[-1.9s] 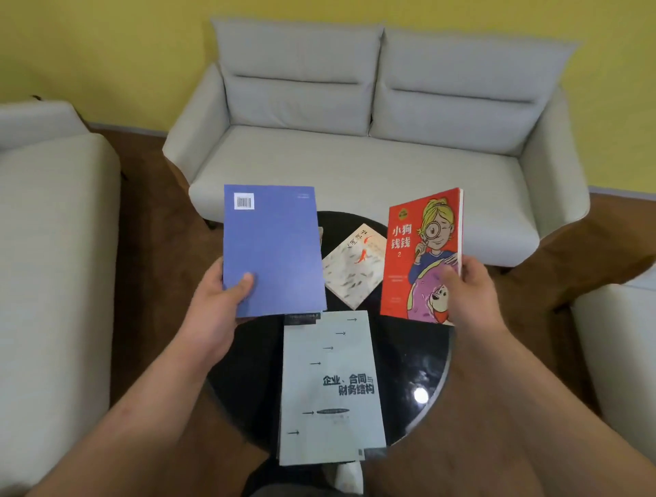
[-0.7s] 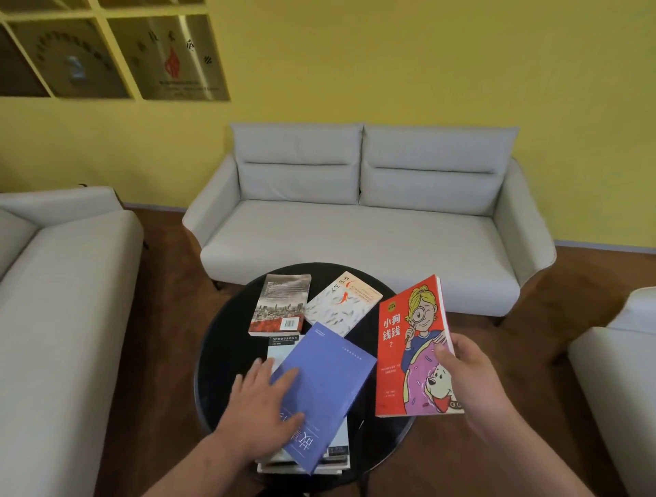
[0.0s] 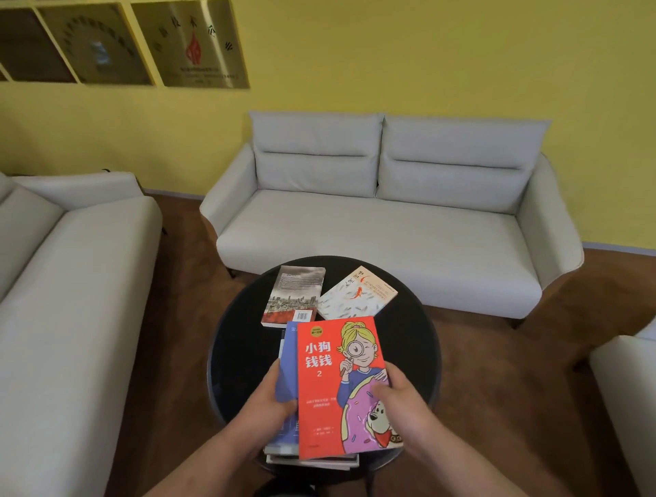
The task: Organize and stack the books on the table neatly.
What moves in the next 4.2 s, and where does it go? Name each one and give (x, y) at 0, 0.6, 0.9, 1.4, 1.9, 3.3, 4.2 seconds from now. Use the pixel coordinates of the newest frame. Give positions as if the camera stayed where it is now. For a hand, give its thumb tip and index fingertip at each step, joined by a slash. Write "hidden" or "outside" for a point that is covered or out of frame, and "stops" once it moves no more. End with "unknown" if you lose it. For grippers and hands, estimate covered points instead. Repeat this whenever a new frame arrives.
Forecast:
red cartoon book: (343, 387) (319, 388) (316, 393) (322, 407) (323, 391) stops
gray cityscape book: (294, 296) (294, 296) (294, 296) (294, 296) (295, 295) (273, 270) (316, 394)
white koi fish book: (357, 296) (357, 296) (357, 296) (357, 296) (354, 299) (403, 300) (402, 337)
left hand: (311, 390)/(301, 362) (296, 368)/(299, 360) (298, 378)/(287, 361) (283, 349)/(284, 349) (290, 312)/(272, 317) (260, 295)/(259, 283) (302, 423)/(273, 418)
right hand: (370, 381)/(366, 371) (328, 388)/(344, 349) (330, 380)/(345, 344) (339, 350)/(343, 330) (349, 332)/(348, 313) (409, 316)/(416, 313) (445, 354)/(434, 330)

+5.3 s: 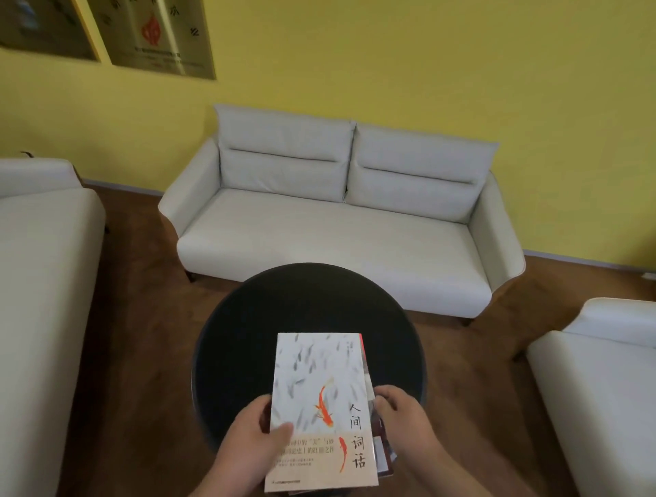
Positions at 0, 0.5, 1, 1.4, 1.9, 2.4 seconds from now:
red cartoon book: (364, 357) (284, 370) (278, 366) (280, 367) (295, 354) (330, 350)
gray cityscape book: (375, 420) (328, 400) (285, 382) hidden hidden hidden
white koi fish book: (322, 410) (338, 405) (329, 403) (331, 403) (332, 403) (363, 399)
left hand: (295, 421)/(294, 405) (319, 412)/(300, 373) (302, 390)/(301, 371) (312, 410)/(298, 367) (309, 398)/(312, 389) (328, 394)/(329, 384)
right hand: (367, 398)/(364, 395) (383, 382)/(369, 406) (361, 387)/(353, 396) (360, 387)/(361, 380) (357, 395)/(351, 391) (377, 389)/(359, 398)

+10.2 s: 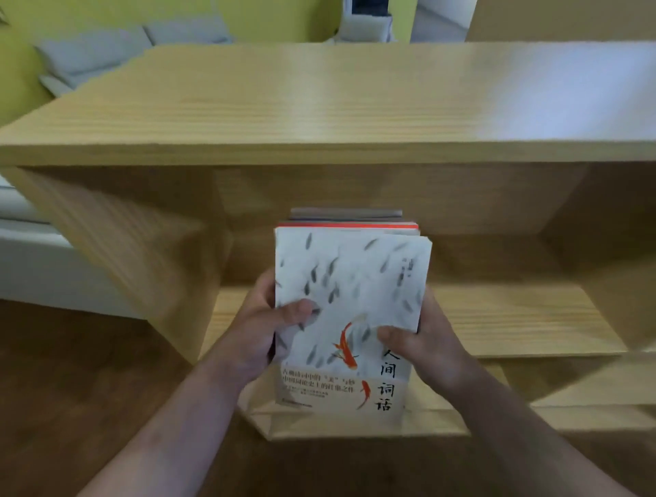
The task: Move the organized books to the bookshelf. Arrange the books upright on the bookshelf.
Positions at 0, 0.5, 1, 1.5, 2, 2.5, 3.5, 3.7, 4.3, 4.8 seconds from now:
blue book: (346, 218) (356, 214) (372, 253) (385, 288) (334, 314) (292, 294) (240, 255) (229, 236) (231, 235) (236, 251)
red cartoon book: (348, 224) (359, 218) (369, 258) (378, 293) (322, 315) (281, 296) (227, 251) (219, 235) (219, 234) (223, 247)
gray cityscape book: (348, 230) (358, 259) (365, 280) (371, 297) (311, 315) (270, 296) (214, 246) (207, 233) (208, 232) (212, 244)
white koi fish book: (348, 320) (357, 287) (349, 280) (330, 294) (297, 315) (258, 297) (202, 247) (197, 234) (198, 233) (202, 245)
pale green book with arrows: hidden hidden hidden hidden (345, 313) (302, 294) (252, 260) (247, 252) (246, 248) (248, 257)
left hand: (326, 319)/(311, 281) (343, 300)/(334, 254) (340, 304)/(331, 252) (310, 286)/(271, 250) (341, 355)/(317, 288) (293, 319)/(279, 291) (274, 289)/(247, 256) (272, 282)/(229, 241) (268, 281)/(227, 249) (253, 287)/(239, 256)
right hand: (371, 333)/(380, 275) (373, 292)/(378, 252) (372, 293)/(386, 247) (373, 353)/(388, 260) (335, 334)/(334, 285) (303, 312)/(309, 279) (266, 289)/(264, 245) (251, 297)/(263, 225) (256, 291)/(267, 223) (284, 289)/(278, 242)

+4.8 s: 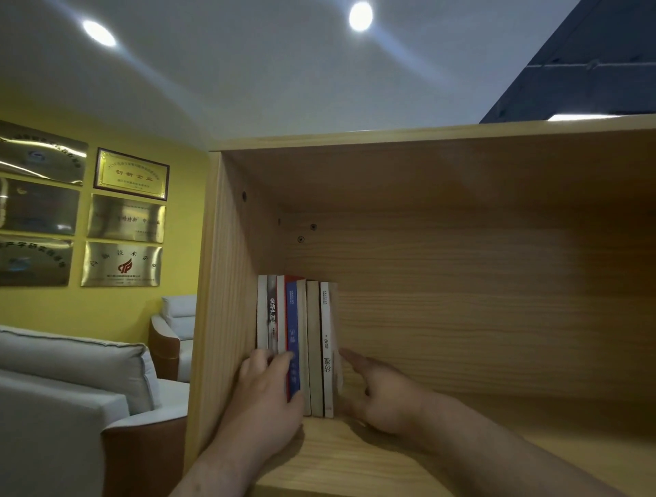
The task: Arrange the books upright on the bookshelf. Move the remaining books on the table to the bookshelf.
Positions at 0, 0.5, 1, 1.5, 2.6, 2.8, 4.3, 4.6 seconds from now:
left hand: (302, 382)/(295, 340) (330, 438)/(327, 426) (334, 438)/(323, 436) (316, 471)/(310, 446) unknown
right hand: (339, 402)/(338, 341) (385, 438)/(388, 430) (384, 442)/(387, 431) (407, 478)/(408, 448) unknown

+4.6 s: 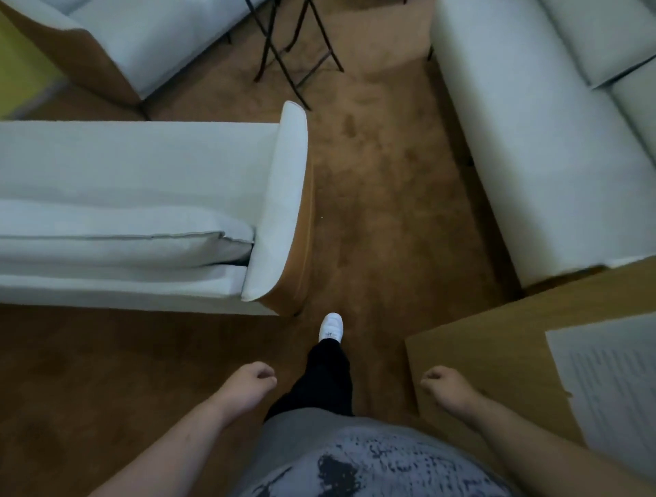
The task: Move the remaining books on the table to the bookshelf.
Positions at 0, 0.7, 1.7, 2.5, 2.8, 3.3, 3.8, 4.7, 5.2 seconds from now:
left hand: (274, 377)/(276, 370) (298, 209)/(301, 213) (312, 79)/(314, 83) outside outside outside outside outside outside
right hand: (426, 383)/(423, 384) (425, 232)/(425, 236) (433, 74)/(435, 84) outside outside outside outside outside outside

